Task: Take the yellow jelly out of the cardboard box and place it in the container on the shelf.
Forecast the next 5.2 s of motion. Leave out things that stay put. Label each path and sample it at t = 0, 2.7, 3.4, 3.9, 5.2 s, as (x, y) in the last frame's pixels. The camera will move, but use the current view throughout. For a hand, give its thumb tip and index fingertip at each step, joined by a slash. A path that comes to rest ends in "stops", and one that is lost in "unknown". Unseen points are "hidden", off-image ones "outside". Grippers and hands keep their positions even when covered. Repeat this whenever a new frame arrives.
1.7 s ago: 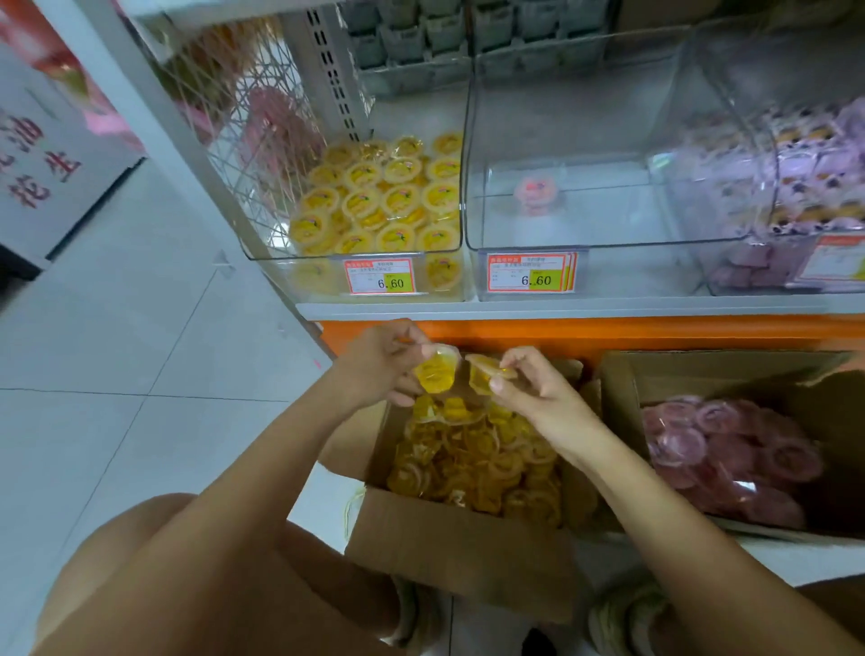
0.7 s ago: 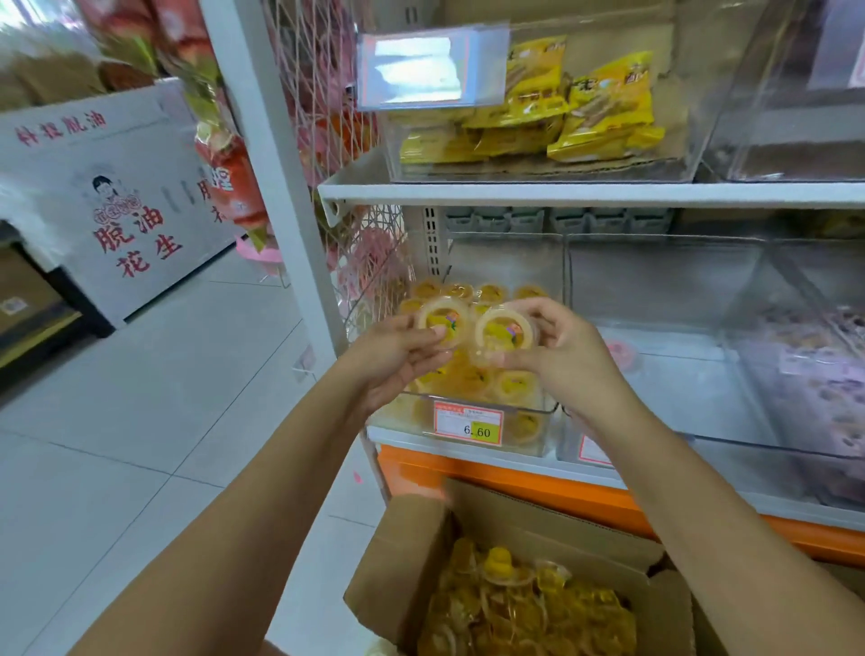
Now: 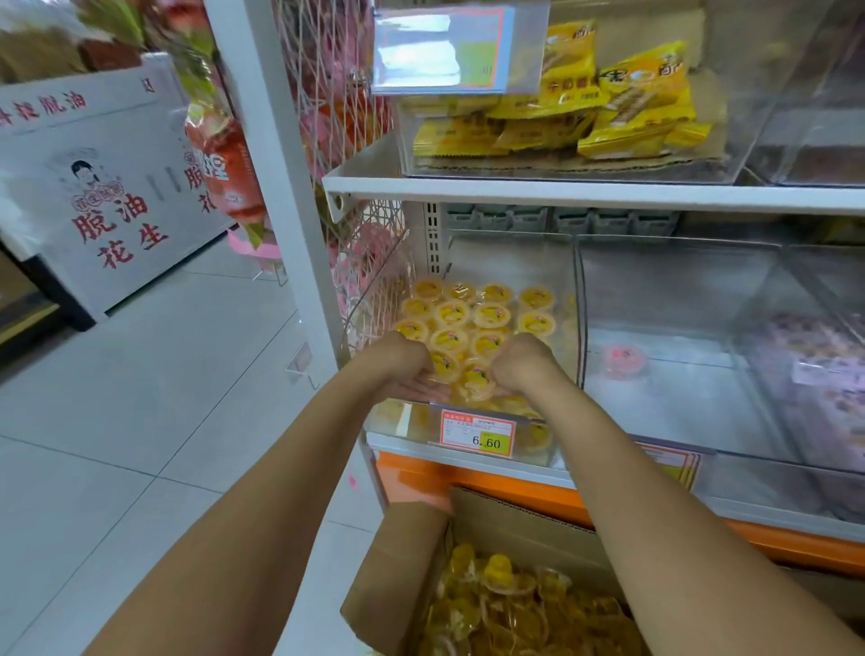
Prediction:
yellow jelly cup: hidden hidden outside (621, 492) (533, 382)
yellow jelly cup: hidden hidden (463, 615) (532, 462) (413, 362)
left hand: (433, 370)/(426, 371) (453, 628)/(451, 618) (452, 613)/(449, 621) (524, 458)/(535, 460) (413, 365)/(411, 371)
right hand: (496, 366)/(494, 366) outside outside (635, 493)/(650, 485) (539, 350)/(546, 354)

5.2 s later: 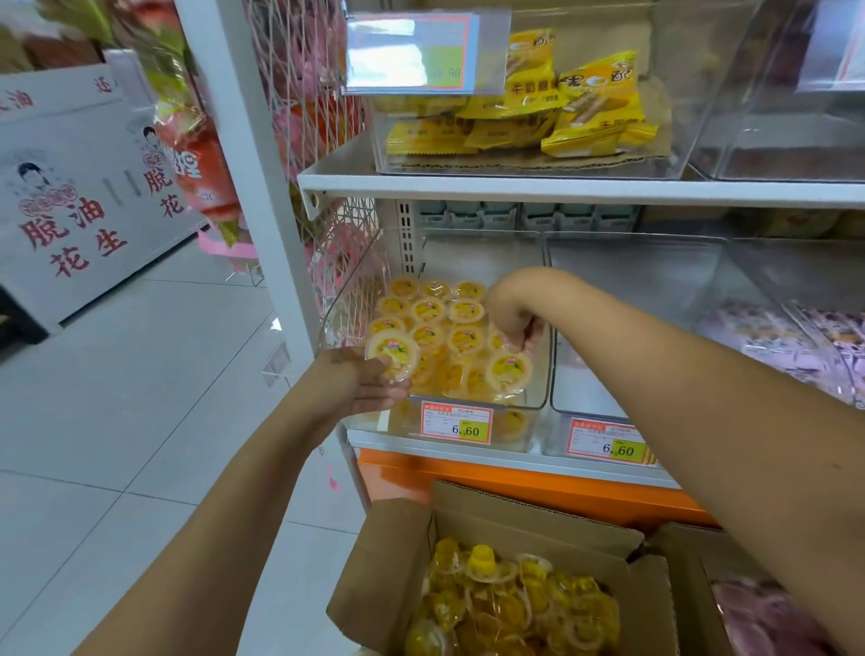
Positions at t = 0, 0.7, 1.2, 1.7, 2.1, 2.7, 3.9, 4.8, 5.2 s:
yellow jelly cup: (392, 356) (390, 357) (388, 358) (389, 357) (379, 339) (375, 357) (377, 383) stops
left hand: (392, 359)/(390, 365) (390, 359)/(389, 364) (387, 362)/(386, 365) (388, 358)/(389, 363) (374, 342)/(377, 352) (345, 360)/(372, 359) (487, 546)/(452, 549) (477, 573)/(482, 540) unknown
right hand: (513, 341)/(519, 345) (489, 358)/(485, 348) (461, 358)/(454, 359) (464, 352)/(465, 345) (384, 334)/(393, 339) (378, 390)/(393, 379) (537, 563)/(549, 533) (519, 585)/(517, 576) unknown

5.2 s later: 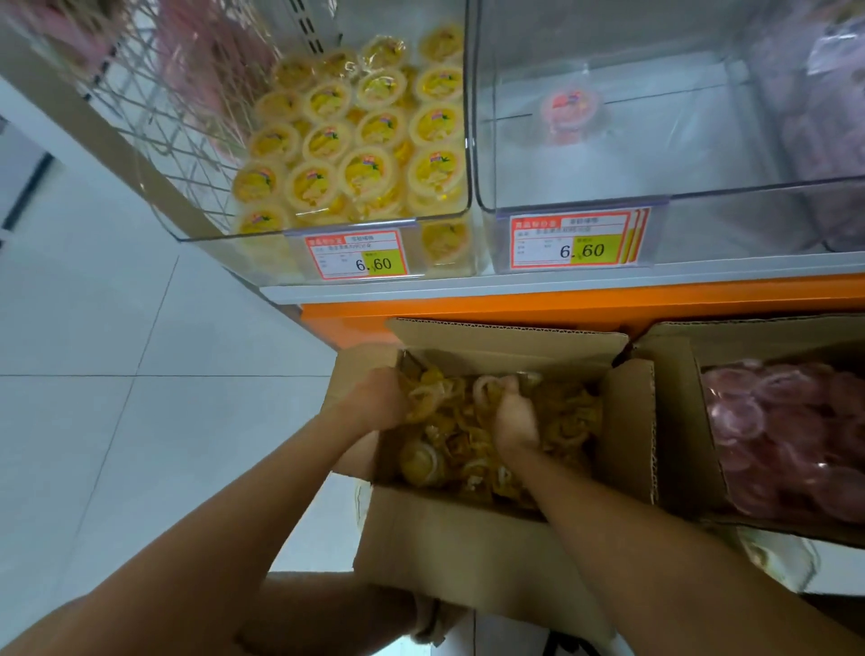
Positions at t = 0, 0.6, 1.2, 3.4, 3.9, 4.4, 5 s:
yellow jelly cup: hidden (339, 389) (294, 265) (308, 220) stops
yellow jelly cup: hidden hidden (446, 259) (378, 214) (359, 211) stops

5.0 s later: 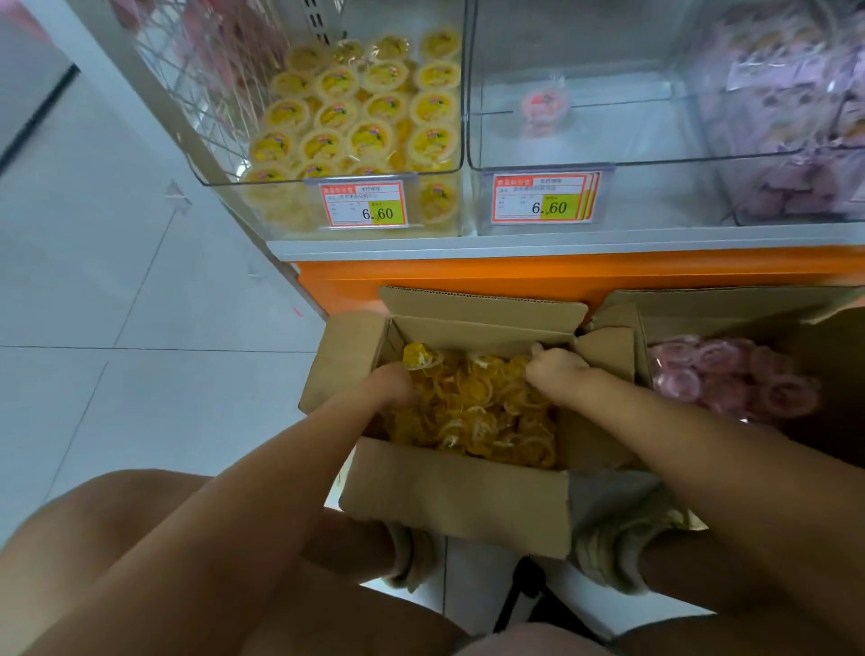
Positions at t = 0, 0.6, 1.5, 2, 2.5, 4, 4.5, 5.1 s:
yellow jelly cup: hidden (409, 346) (409, 136) (428, 169) stops
yellow jelly cup: hidden hidden (530, 72) (520, 73) (484, 61) (301, 32) stops
left hand: (427, 408)/(412, 403) (405, 360)/(434, 333) (402, 134)/(396, 150) (409, 165)/(407, 172) (412, 162)/(398, 152) (315, 51)/(316, 114) (434, 389)/(428, 378) (413, 378)/(416, 376)
right hand: (545, 376)/(535, 355) (542, 398)/(532, 395) (528, 44)/(516, 29) (518, 39)/(530, 38) (487, 18)/(480, 14) (436, 27)/(449, 16) (487, 378)/(486, 344) (484, 359)/(480, 361)

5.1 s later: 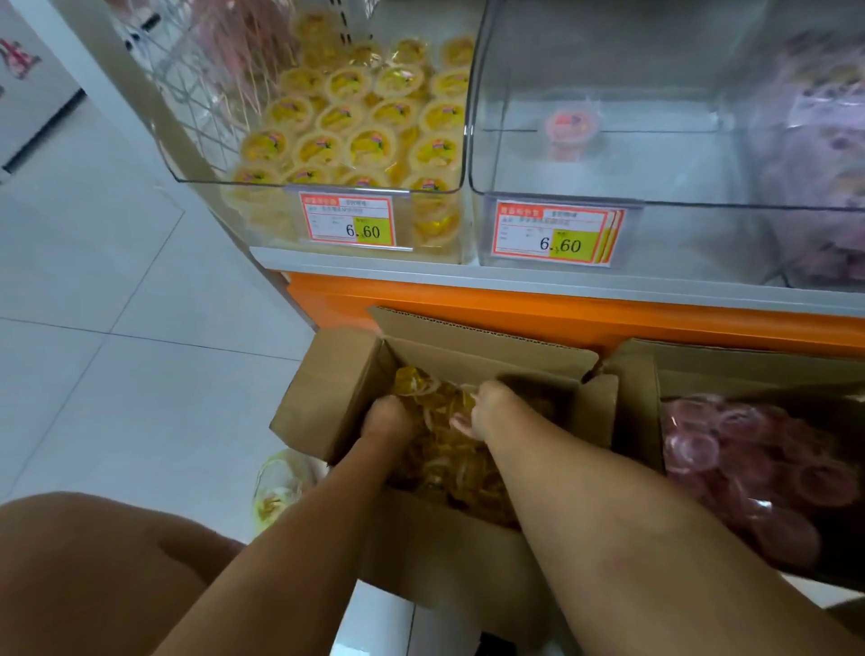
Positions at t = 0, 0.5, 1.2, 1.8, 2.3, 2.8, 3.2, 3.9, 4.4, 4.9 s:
yellow jelly cup: hidden (403, 406) (326, 366) (316, 354) (330, 160) (321, 40) (322, 64) (330, 58) (344, 41) outside
yellow jelly cup: hidden hidden hidden (415, 467) (424, 283) outside (400, 26) (396, 33) (405, 24) (405, 24)
left hand: (399, 407)/(404, 404) (393, 405)/(393, 406) (311, 370)/(318, 368) (292, 360)/(315, 349) (293, 181)/(320, 185) (309, 60)/(316, 65) (305, 72)/(311, 75) (307, 67)/(308, 63) (319, 46)/(317, 49) (334, 20)/(330, 19)
right hand: (479, 395)/(476, 396) (476, 407)/(472, 407) (429, 445)/(433, 426) (426, 473)/(413, 452) (437, 307)/(420, 254) outside outside (377, 50)/(379, 8) (328, 11)/(349, 18) (348, 18)/(345, 18)

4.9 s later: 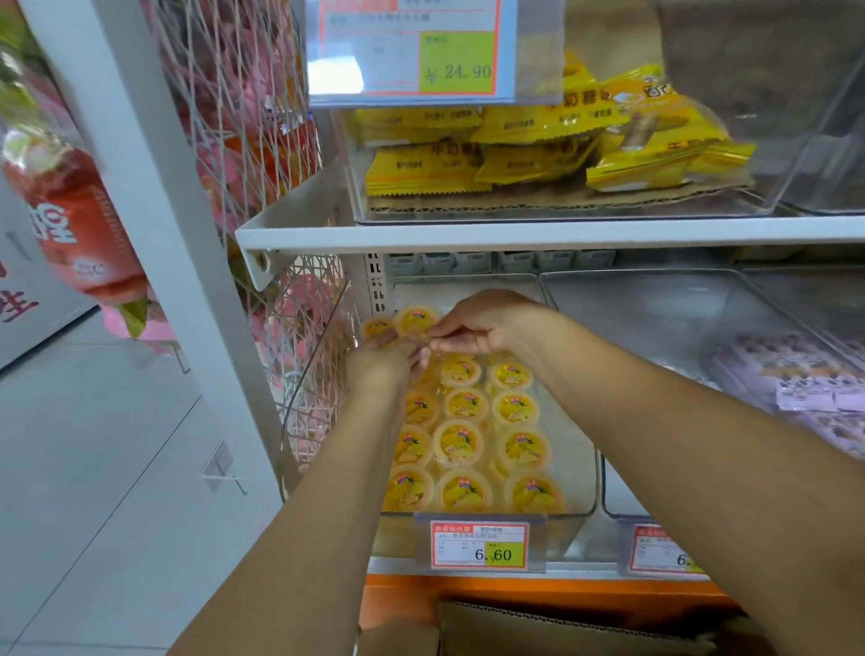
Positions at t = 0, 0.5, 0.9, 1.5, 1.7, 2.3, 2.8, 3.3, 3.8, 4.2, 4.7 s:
yellow jelly cup: hidden hidden hidden hidden hidden hidden outside (513, 479) (431, 377) (408, 359) (386, 382)
yellow jelly cup: hidden hidden hidden hidden hidden hidden outside (673, 486) (501, 336) stops
left hand: (417, 339)/(407, 333) (412, 347)/(415, 347) (415, 341)/(412, 357) outside outside outside outside (508, 491)/(519, 485) (431, 380)/(436, 392) (413, 375)/(417, 376) (378, 406)/(379, 404)
right hand: (430, 338)/(430, 341) (471, 318)/(474, 316) (473, 334)/(483, 331) outside outside outside outside/(621, 655) (665, 496)/(647, 451) (494, 329)/(497, 316) (504, 315)/(506, 317) (506, 343)/(514, 335)

